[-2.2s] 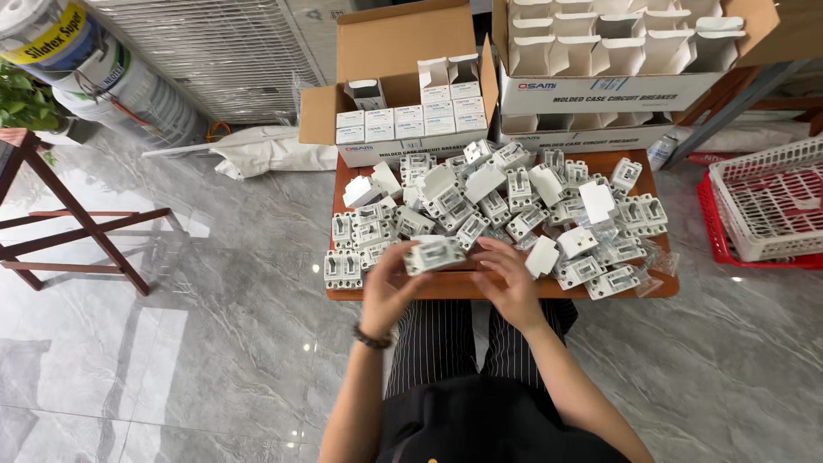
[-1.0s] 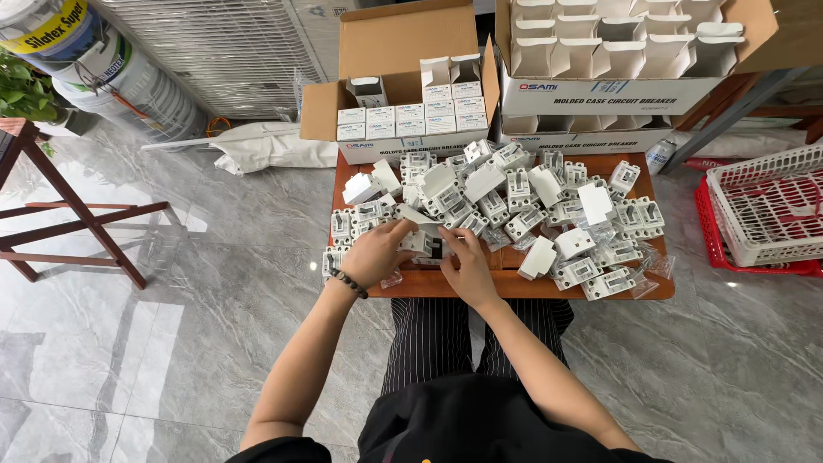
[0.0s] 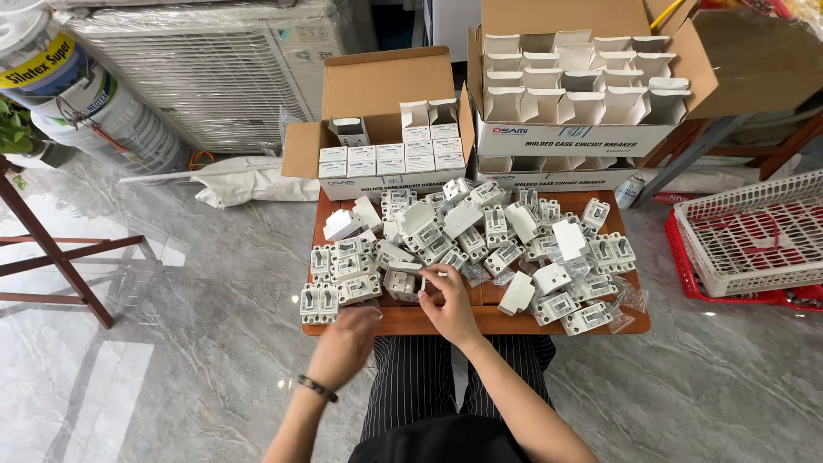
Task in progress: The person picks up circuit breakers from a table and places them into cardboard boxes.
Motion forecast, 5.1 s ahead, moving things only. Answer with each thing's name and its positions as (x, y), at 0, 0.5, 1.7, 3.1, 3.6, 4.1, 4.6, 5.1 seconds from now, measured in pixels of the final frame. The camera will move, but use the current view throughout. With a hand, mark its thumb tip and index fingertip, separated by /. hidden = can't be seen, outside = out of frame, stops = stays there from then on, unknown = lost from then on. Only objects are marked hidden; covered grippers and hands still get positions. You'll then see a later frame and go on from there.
small clear bag of screws: (370, 306) (372, 312) (413, 315) (461, 306) (475, 319) (463, 300) (463, 305) (469, 281)
left hand: (369, 333)/(381, 320) (381, 336)/(383, 324) (385, 320)/(400, 303) (452, 296)/(453, 301) (469, 310)/(471, 315) (460, 303)/(454, 303) (453, 299)/(455, 301) (462, 303)/(458, 302)
right hand: (419, 292)/(417, 272) (432, 303)/(430, 279) (433, 320)/(423, 307) (474, 301)/(470, 292) (472, 304)/(472, 313) (470, 302)/(463, 295) (475, 303)/(467, 308) (483, 300)/(462, 313)

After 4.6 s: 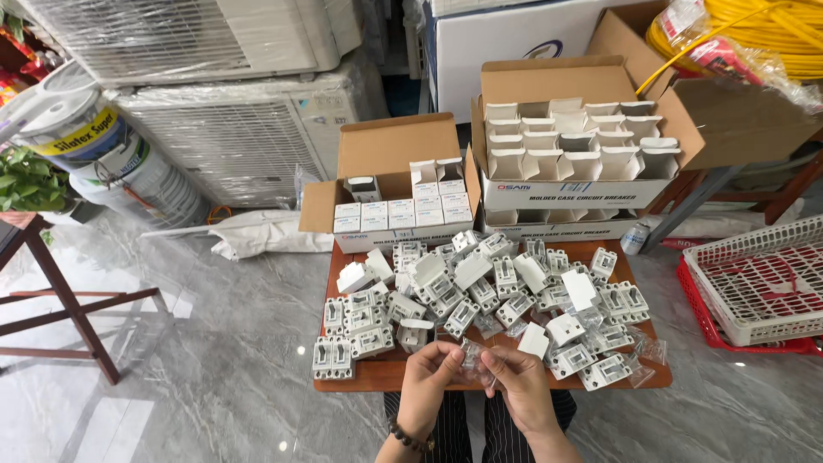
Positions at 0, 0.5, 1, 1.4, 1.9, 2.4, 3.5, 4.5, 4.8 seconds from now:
small clear bag of screws: (473, 360) (478, 337) (478, 346) (472, 342) (475, 343) (482, 359) (468, 366) (419, 346) hidden
left hand: (463, 353)/(465, 355) (472, 358)/(468, 357) (466, 360)/(466, 360) (464, 356)/(464, 367) (462, 352)/(467, 358) (470, 361)/(470, 359) (460, 365)/(464, 357) (425, 345)/(420, 344) (432, 343)/(429, 344)
right hand: (485, 357)/(478, 362) (493, 354)/(473, 368) (482, 364)/(475, 357) (486, 367)/(481, 355) (484, 365)/(489, 343) (485, 360)/(487, 350) (468, 377)/(475, 343) (432, 343)/(434, 326) (436, 343)/(437, 326)

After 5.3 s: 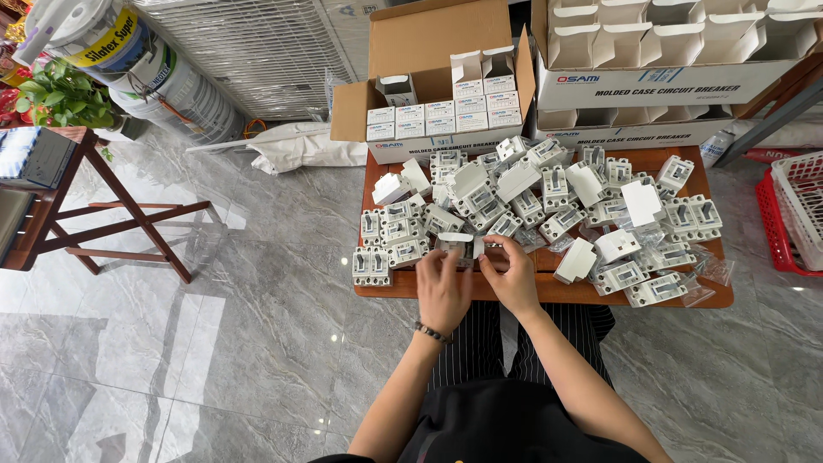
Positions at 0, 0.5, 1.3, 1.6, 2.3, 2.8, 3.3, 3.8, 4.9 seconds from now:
small white cardboard box: (457, 250) (455, 250) (481, 251) (479, 250) (482, 253) (483, 252) (483, 254) (482, 255) (444, 74)
left hand: (465, 268)/(462, 251) (443, 260)/(441, 246) (470, 260)/(470, 251) (467, 252)/(455, 231) (469, 257)/(478, 249) (470, 261)/(477, 250) (468, 261)/(475, 253) (477, 267)/(475, 258) (432, 73)/(453, 58)
right hand: (479, 256)/(484, 239) (470, 253)/(471, 242) (487, 254)/(488, 226) (493, 249)/(507, 222) (492, 260)/(488, 251) (494, 262)/(489, 257) (493, 262)/(492, 261) (491, 267)/(486, 263) (610, 328)/(604, 323)

